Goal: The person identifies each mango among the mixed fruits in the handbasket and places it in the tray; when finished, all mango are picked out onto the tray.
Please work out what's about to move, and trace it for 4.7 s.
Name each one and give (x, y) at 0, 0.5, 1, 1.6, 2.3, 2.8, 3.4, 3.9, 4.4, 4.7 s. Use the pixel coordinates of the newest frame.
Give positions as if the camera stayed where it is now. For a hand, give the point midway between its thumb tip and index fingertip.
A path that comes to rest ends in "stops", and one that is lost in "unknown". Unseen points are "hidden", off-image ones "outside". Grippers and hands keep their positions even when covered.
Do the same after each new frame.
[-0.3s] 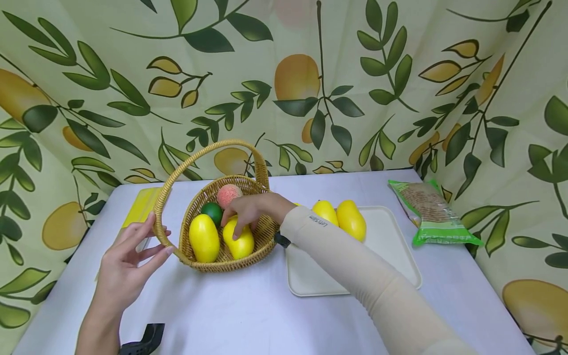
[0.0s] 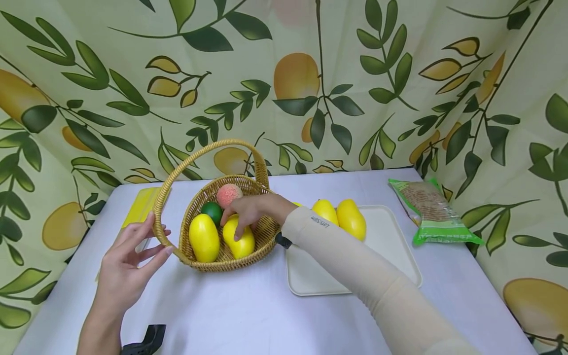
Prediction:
yellow mango: (238, 238) (238, 238) (239, 234) (243, 213) (288, 200) (325, 203) (334, 212) (337, 226) (327, 252) (322, 262)
right hand: (228, 234) (228, 235) (228, 229) (229, 206) (278, 192) (318, 193) (329, 199) (335, 213) (324, 241) (321, 252)

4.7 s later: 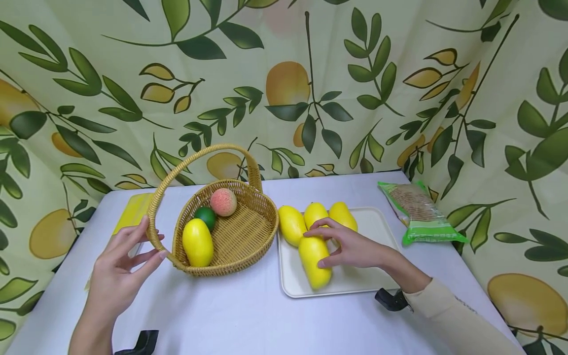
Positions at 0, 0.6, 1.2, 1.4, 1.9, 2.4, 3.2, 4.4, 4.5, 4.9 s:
right hand: (314, 253) (314, 262) (314, 261) (313, 260) (313, 260) (317, 246) (288, 221) (219, 216) (215, 218) (202, 217)

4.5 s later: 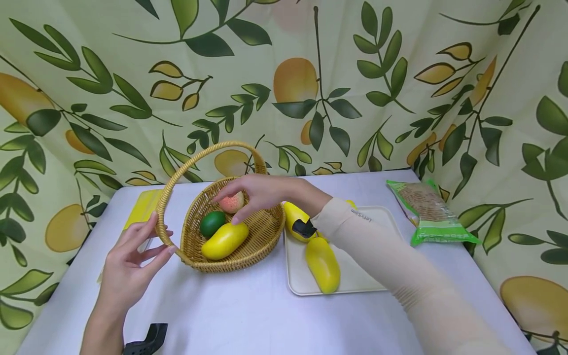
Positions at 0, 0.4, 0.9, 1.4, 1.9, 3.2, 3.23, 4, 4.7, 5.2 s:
yellow mango: (225, 241) (225, 241) (225, 241) (225, 241) (227, 242) (229, 242) (228, 241) (233, 211) (260, 203) (289, 190)
right hand: (222, 215) (209, 214) (206, 220) (210, 238) (215, 248) (215, 247) (215, 246) (223, 212) (252, 200) (282, 186)

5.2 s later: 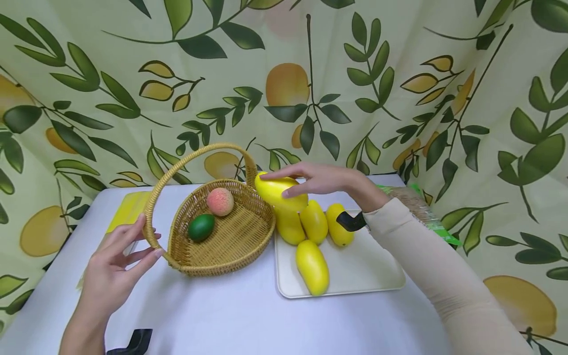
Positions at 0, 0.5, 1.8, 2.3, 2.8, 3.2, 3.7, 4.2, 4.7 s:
yellow mango: (281, 192) (311, 183) (351, 241) (346, 260) (342, 263) stops
right hand: (274, 188) (306, 180) (354, 236) (347, 254) (344, 258) stops

